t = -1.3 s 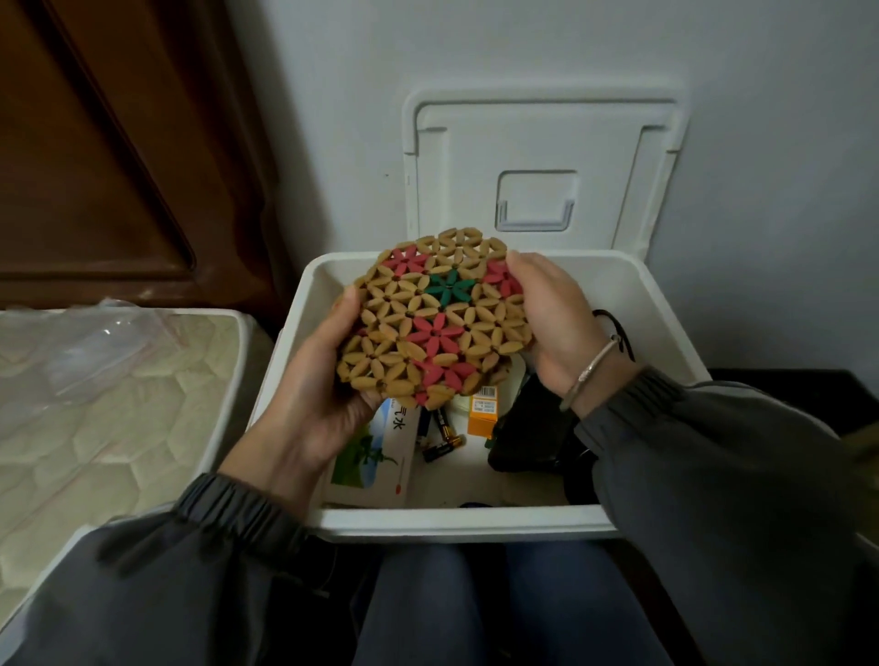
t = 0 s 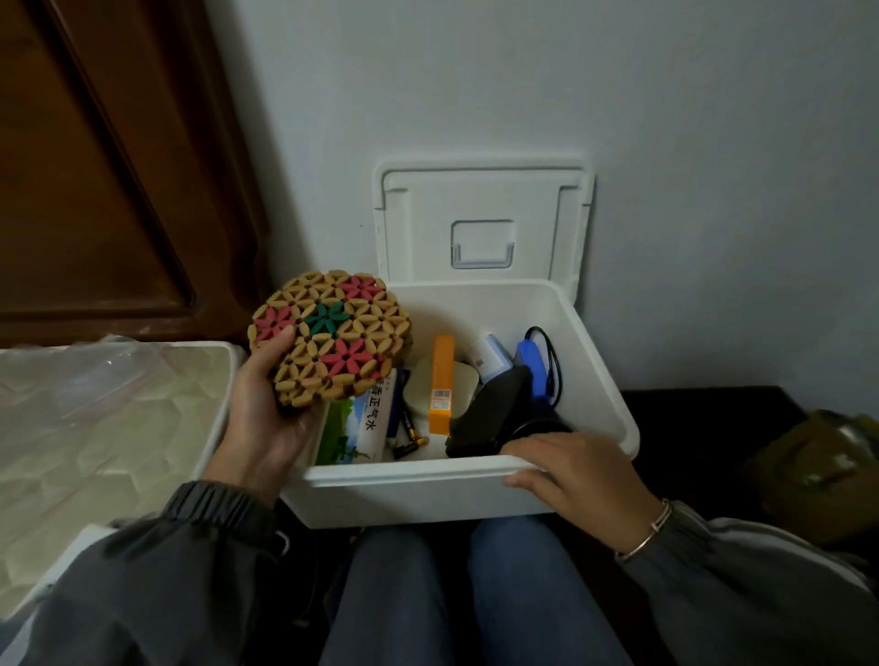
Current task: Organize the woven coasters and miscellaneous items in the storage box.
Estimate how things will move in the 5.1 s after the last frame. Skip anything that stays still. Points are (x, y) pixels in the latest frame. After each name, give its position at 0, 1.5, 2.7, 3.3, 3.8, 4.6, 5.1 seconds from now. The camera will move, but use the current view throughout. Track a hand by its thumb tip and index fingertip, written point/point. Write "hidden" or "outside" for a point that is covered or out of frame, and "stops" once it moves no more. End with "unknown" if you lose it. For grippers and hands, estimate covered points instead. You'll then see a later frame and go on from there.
stack of woven flower coasters: (330, 336) (375, 444) (435, 412) stops
white plastic storage box: (453, 398) (414, 331) stops
left hand: (302, 330)/(320, 319) (348, 439)/(355, 396) (417, 427)/(400, 397) (419, 430)/(394, 393) (419, 382)/(397, 389) (374, 398)/(390, 403) (381, 389)/(390, 396)
right hand: (503, 470)/(495, 453) (476, 357)/(468, 332) (441, 438)/(469, 402) (434, 438)/(473, 395) (432, 441)/(466, 396) (427, 431)/(457, 394) (425, 438)/(465, 391)

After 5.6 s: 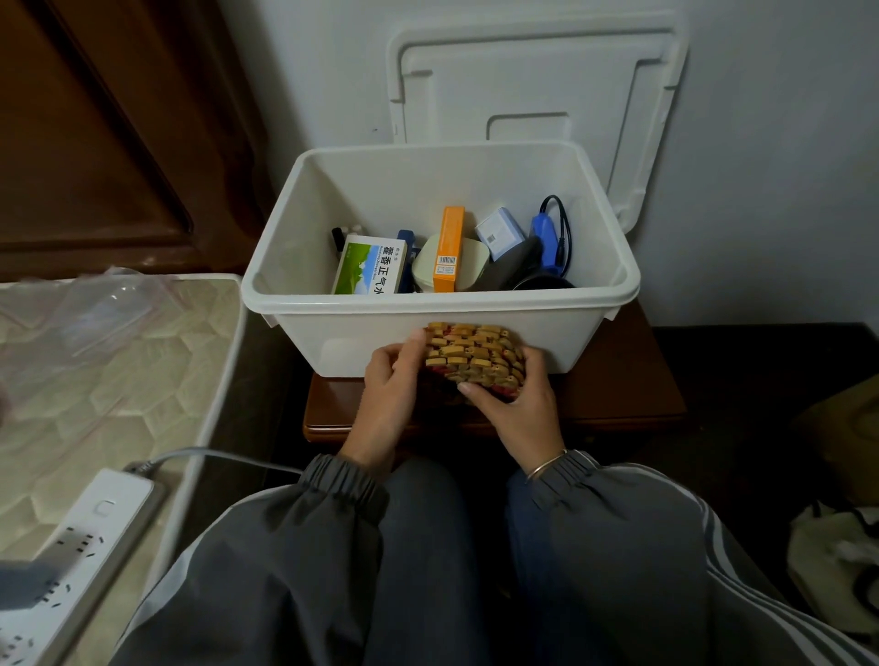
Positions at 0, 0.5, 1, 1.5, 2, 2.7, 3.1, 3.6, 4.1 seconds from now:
stack of woven flower coasters: (474, 358) (465, 360) (459, 359) (455, 363) (452, 363) (451, 365) (455, 360) (473, 393) (519, 440)
left hand: (425, 330)/(419, 342) (447, 385)/(424, 359) (447, 383)/(422, 353) (454, 389)/(410, 348) (467, 371)/(417, 335) (465, 414)/(412, 343) (452, 387)/(415, 362) (452, 394)/(446, 360) (490, 489)/(454, 358)
right hand: (459, 387)/(501, 345) (471, 382)/(513, 343) (470, 346)/(511, 329) (503, 328)/(520, 334) (505, 337)/(512, 333) (499, 331)/(498, 336) (467, 381)/(491, 340) (519, 397)/(516, 354) (554, 456)/(540, 372)

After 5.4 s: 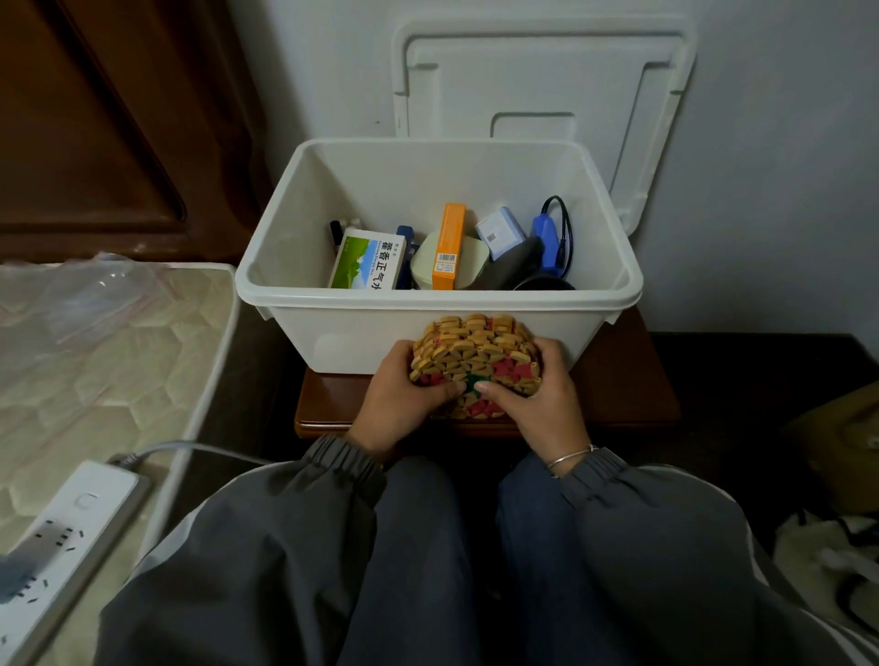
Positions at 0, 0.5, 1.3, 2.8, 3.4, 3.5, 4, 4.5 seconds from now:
stack of woven flower coasters: (475, 364) (473, 363) (495, 400) (391, 340) (460, 434) (482, 443) (493, 386) (476, 396)
white plastic storage box: (439, 254) (439, 254) (439, 254) (446, 308) (436, 305) stops
left hand: (464, 384)/(435, 353) (468, 386)/(429, 350) (476, 412)/(486, 381) (359, 356)/(378, 321) (405, 458)/(449, 387) (447, 452)/(467, 397) (439, 350)/(439, 322) (452, 377)/(423, 307)
right hand: (477, 384)/(515, 342) (474, 391)/(515, 343) (509, 391)/(519, 323) (523, 389)/(522, 365) (636, 271)/(536, 309) (613, 291)/(500, 351) (539, 385)/(549, 314) (548, 344)/(593, 256)

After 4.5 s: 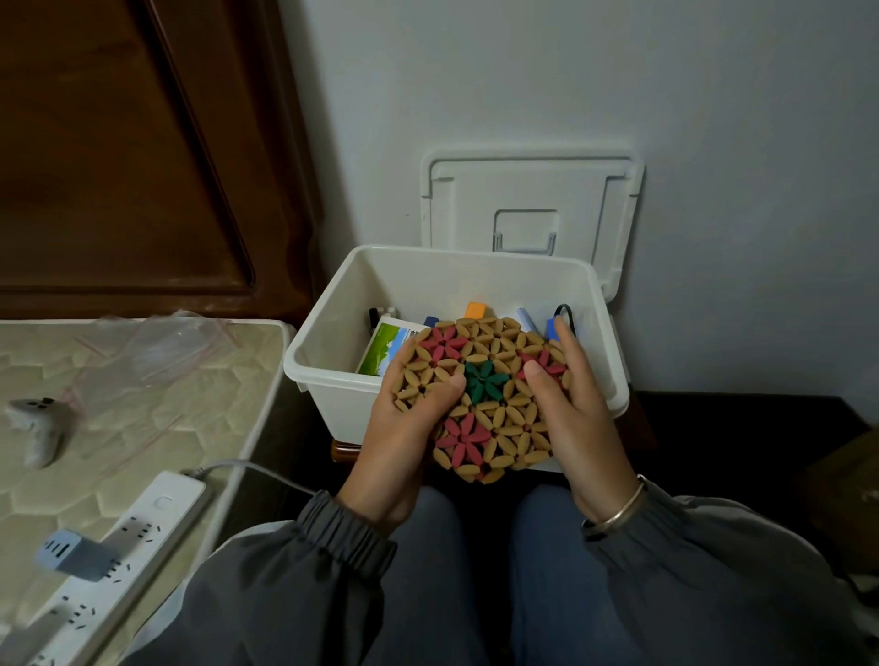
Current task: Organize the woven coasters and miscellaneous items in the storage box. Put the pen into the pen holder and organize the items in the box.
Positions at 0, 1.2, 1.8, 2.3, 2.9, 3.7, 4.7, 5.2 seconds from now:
stack of woven flower coasters: (481, 397) (490, 260) (490, 280) (401, 242) (366, 222) (384, 219) (390, 227) (398, 229)
black mesh pen holder: (520, 326) (520, 326) (520, 326) (527, 374) (443, 281) (425, 330) stops
black zip wallet: (501, 357) (501, 357) (501, 357) (501, 357) (501, 357) (492, 376) (454, 271) (471, 269)
left hand: (465, 381)/(445, 339) (495, 257)/(468, 253) (473, 265)/(482, 271) (387, 237)/(378, 243) (350, 229)/(360, 228) (363, 226)/(376, 219) (371, 227)/(384, 224) (380, 229)/(393, 226)
right hand: (527, 360)/(555, 305) (510, 238)/(507, 253) (524, 231)/(510, 253) (537, 373)/(524, 363) (497, 288)/(497, 294) (541, 398)/(505, 377) (483, 270)/(483, 264) (510, 273)/(511, 264)

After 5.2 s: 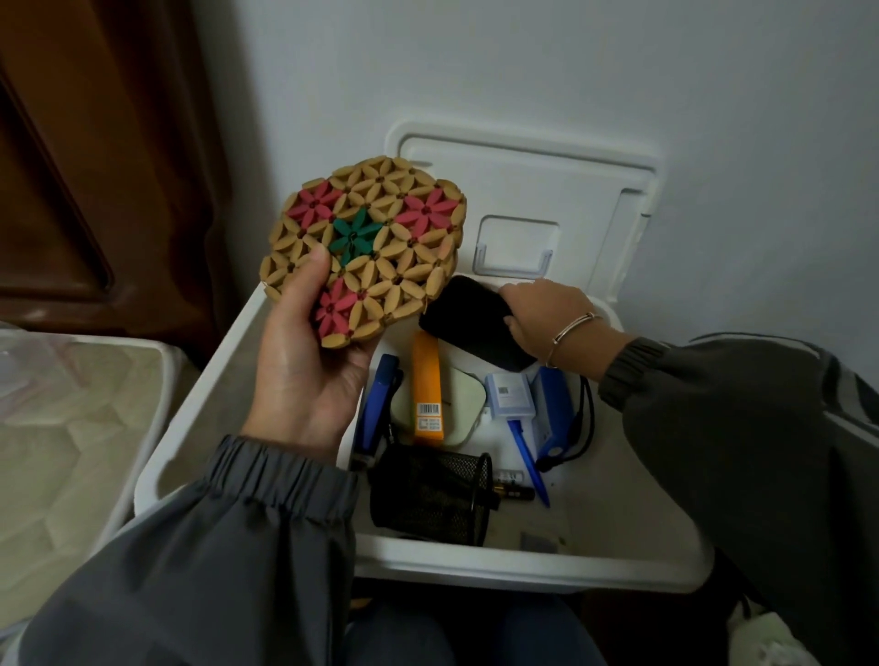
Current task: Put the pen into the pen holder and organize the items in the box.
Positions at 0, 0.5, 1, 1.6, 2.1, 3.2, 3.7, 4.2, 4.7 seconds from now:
stack of woven flower coasters: (363, 249) (364, 252) (372, 253) (371, 254) (323, 244) (347, 251) (381, 278) (340, 304) (336, 305)
black mesh pen holder: (431, 494) (431, 494) (431, 494) (431, 494) (431, 494) (473, 501) (558, 339) (558, 325) (518, 366)
black zip wallet: (477, 323) (487, 346) (510, 342) stops
cream remote control: (525, 531) (525, 531) (510, 533) (545, 496) (429, 346) (393, 465) stops
left hand: (333, 251)/(352, 241) (334, 254)/(353, 241) (344, 253)/(358, 242) (341, 256)/(359, 245) (295, 249)/(315, 241) (315, 253)/(330, 243) (354, 268)/(345, 250) (322, 292)/(318, 270) (319, 294)/(312, 273)
right hand: (507, 309)/(507, 295) (510, 339)/(523, 324) (544, 548)/(542, 534) (552, 510)/(583, 497) (448, 341)/(457, 331) (511, 491)/(471, 472) (588, 304)/(578, 300) (589, 294)/(579, 299) (545, 330)/(545, 334)

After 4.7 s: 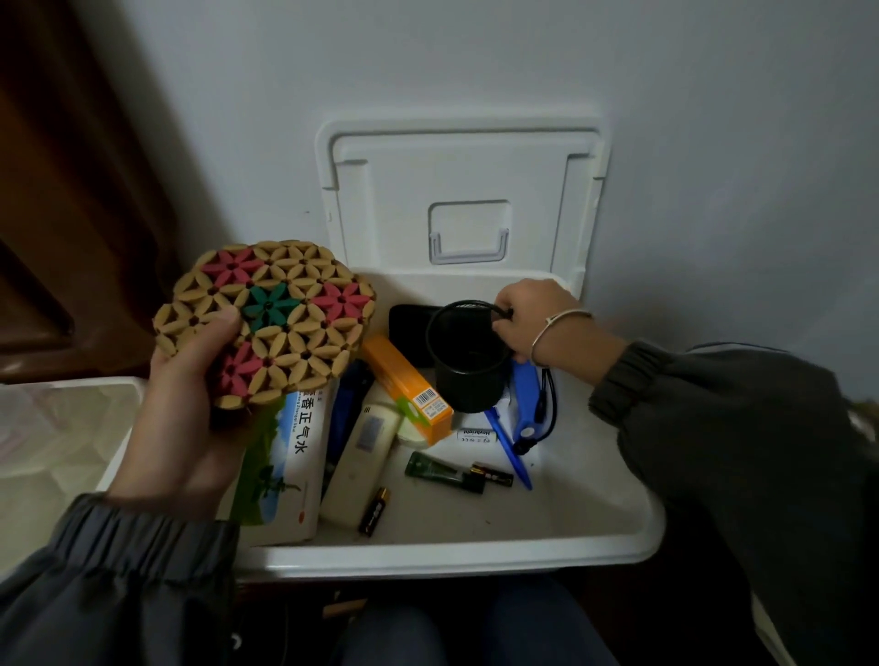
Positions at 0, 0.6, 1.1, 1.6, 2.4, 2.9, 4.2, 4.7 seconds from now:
stack of woven flower coasters: (265, 321) (282, 328) (271, 328) (279, 330) (305, 350) (464, 452) (409, 458) (211, 392)
black mesh pen holder: (470, 354) (455, 371) (456, 363) (456, 363) (456, 363) (456, 363) (438, 355) (426, 342)
small dark green tube: (445, 474) (445, 474) (445, 474) (442, 472) (503, 416) (574, 255) (479, 314) (464, 289)
left hand: (238, 314)/(240, 292) (255, 318)/(253, 302) (245, 318)/(253, 300) (251, 317)/(264, 299) (271, 334)/(280, 292) (469, 421)/(487, 384) (417, 441)/(431, 388) (172, 367)/(201, 309)
right hand: (497, 313)/(500, 317) (468, 328)/(483, 317) (470, 407)/(501, 396) (492, 484)/(489, 462) (527, 448)/(550, 450) (534, 283)/(534, 310) (475, 335)/(498, 352) (468, 317)/(487, 338)

